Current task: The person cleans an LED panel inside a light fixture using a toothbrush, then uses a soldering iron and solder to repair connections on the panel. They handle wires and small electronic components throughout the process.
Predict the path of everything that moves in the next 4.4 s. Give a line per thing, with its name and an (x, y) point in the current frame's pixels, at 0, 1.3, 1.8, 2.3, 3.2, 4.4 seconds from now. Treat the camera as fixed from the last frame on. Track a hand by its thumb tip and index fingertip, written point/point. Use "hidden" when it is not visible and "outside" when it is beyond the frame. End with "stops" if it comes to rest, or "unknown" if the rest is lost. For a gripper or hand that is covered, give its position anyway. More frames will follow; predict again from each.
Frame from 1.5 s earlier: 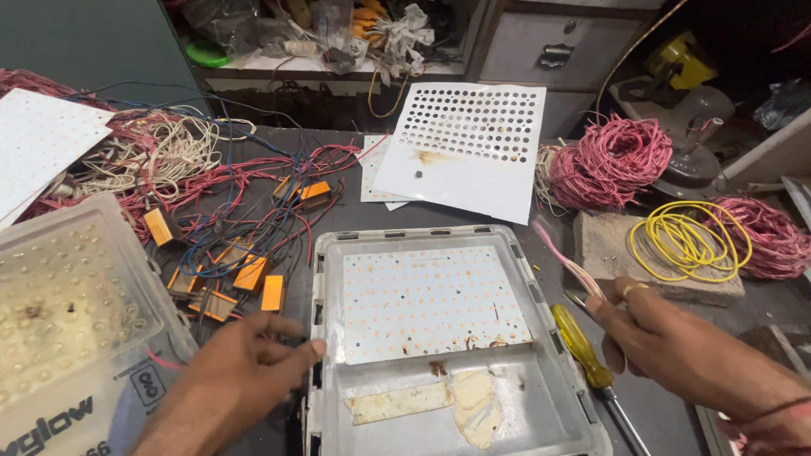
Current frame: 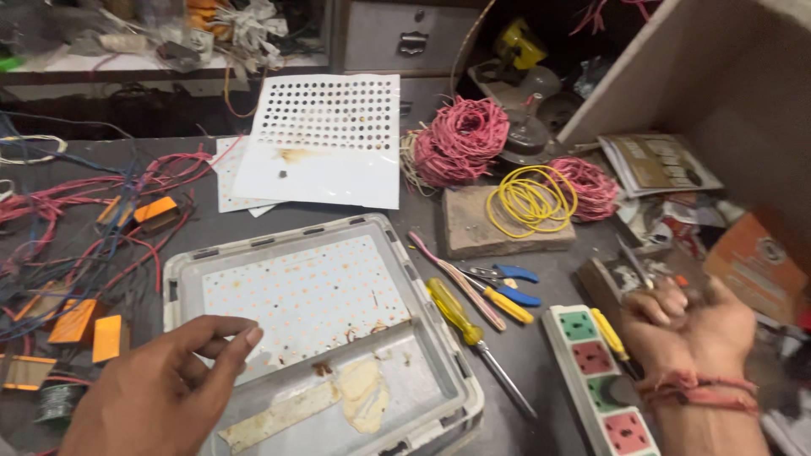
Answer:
red-handled soldering iron: (659, 299) (544, 299) (536, 310) (526, 312) (521, 327) (586, 295)
green spool of solder wire: (57, 403) hidden hidden hidden (62, 422) (134, 339)
left hand: (245, 355)/(245, 337) (193, 356)/(189, 336) (197, 350)/(192, 332) (85, 334)/(75, 319) (73, 445)/(40, 393) (120, 327)/(157, 318)
right hand: (710, 280)/(694, 296) (536, 287)/(531, 287) (517, 294)/(521, 297) (506, 296)/(513, 296) (505, 298)/(511, 295) (588, 280)/(562, 286)

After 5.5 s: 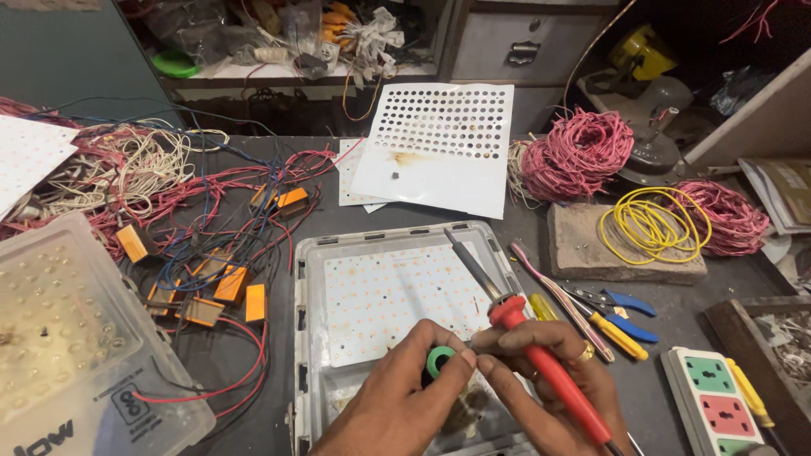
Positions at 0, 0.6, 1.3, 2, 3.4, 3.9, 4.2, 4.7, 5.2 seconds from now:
red-handled soldering iron: (532, 346) (533, 350) (594, 321) (574, 356) (536, 376) (535, 383) (536, 389) (551, 376) (544, 381)
green spool of solder wire: (441, 362) (436, 362) (350, 354) (348, 363) (344, 361) (343, 361) (345, 361) (352, 364) (353, 363)
left hand: (466, 358)/(452, 359) (461, 363)/(457, 368) (379, 345)/(367, 347) (377, 356)/(375, 350) (366, 354)/(363, 344) (366, 354)/(361, 345) (367, 355)/(362, 348) (372, 357)/(368, 349) (372, 358)/(370, 352)
right hand: (492, 370)/(508, 344) (492, 363)/(514, 349) (622, 323)/(595, 301) (595, 349)/(573, 343) (548, 376)/(537, 369) (545, 384)/(541, 374) (545, 388)/(543, 378) (568, 375)/(556, 370) (557, 379)/(547, 375)

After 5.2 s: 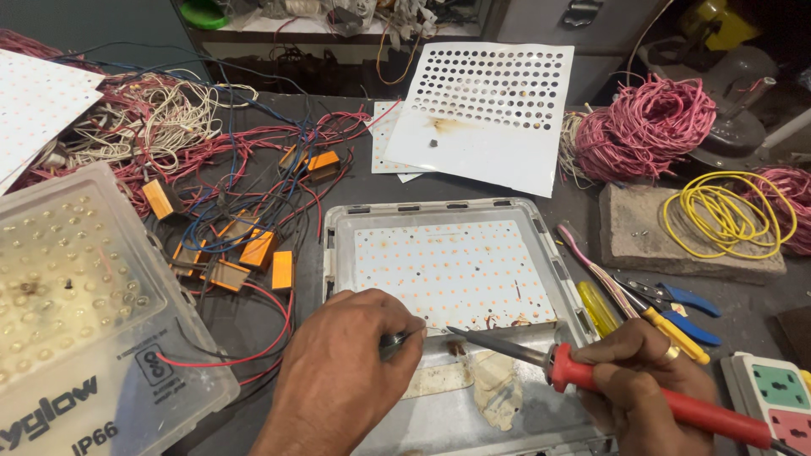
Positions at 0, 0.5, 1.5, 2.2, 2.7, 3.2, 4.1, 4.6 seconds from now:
red-handled soldering iron: (597, 379) (589, 379) (586, 384) (588, 383) (586, 386) (619, 374) (603, 383) (605, 384)
green spool of solder wire: (392, 342) (392, 343) (394, 344) (393, 343) (391, 340) (401, 346) (410, 348) (410, 348)
left hand: (413, 339)/(409, 331) (413, 337)/(412, 331) (414, 340)/(410, 336) (415, 339)/(412, 334) (414, 336)/(411, 333) (425, 341)/(426, 334) stops
right hand: (613, 378)/(600, 373) (606, 381)/(597, 375) (593, 384)/(592, 377) (600, 380)/(594, 374) (597, 385)/(594, 376) (639, 375)/(623, 368) (620, 382)/(604, 376) (620, 381)/(603, 373)

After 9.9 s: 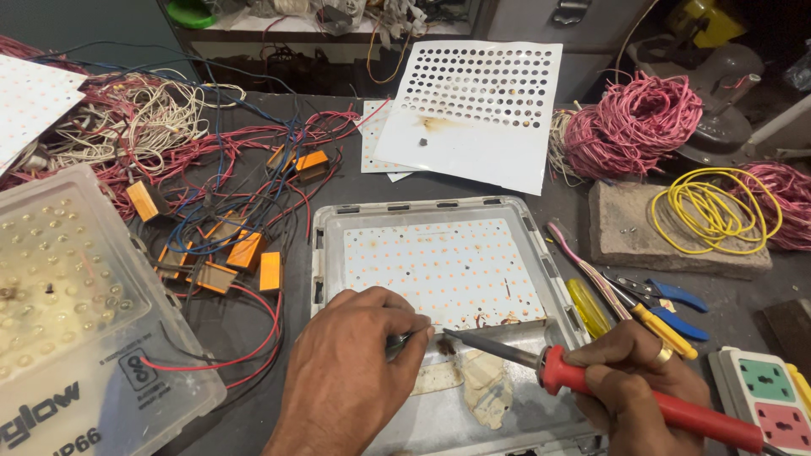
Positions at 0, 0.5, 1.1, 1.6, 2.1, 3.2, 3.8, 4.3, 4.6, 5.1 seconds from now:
red-handled soldering iron: (589, 380) (590, 378) (588, 380) (604, 373) (608, 368) (604, 368) (602, 370) stops
green spool of solder wire: (395, 342) (393, 342) (395, 342) (396, 340) (406, 344) (398, 329) (402, 336) (408, 343) (411, 345) (417, 348)
left hand: (422, 334)/(423, 327) (414, 339)/(415, 331) (419, 336)/(418, 332) (419, 338)/(420, 330) (430, 335)/(431, 323) (412, 319)/(397, 315) (417, 325)/(403, 322) (427, 336)/(415, 328) (430, 338)/(419, 328) (433, 338)/(424, 331)
right hand: (605, 380)/(590, 373) (608, 380)/(592, 372) (608, 382)/(592, 371) (625, 375)/(605, 365) (628, 367)/(613, 354) (622, 368)/(606, 361) (621, 363)/(606, 361) (624, 364)/(612, 359) (621, 369)/(607, 358) (623, 374)/(605, 361)

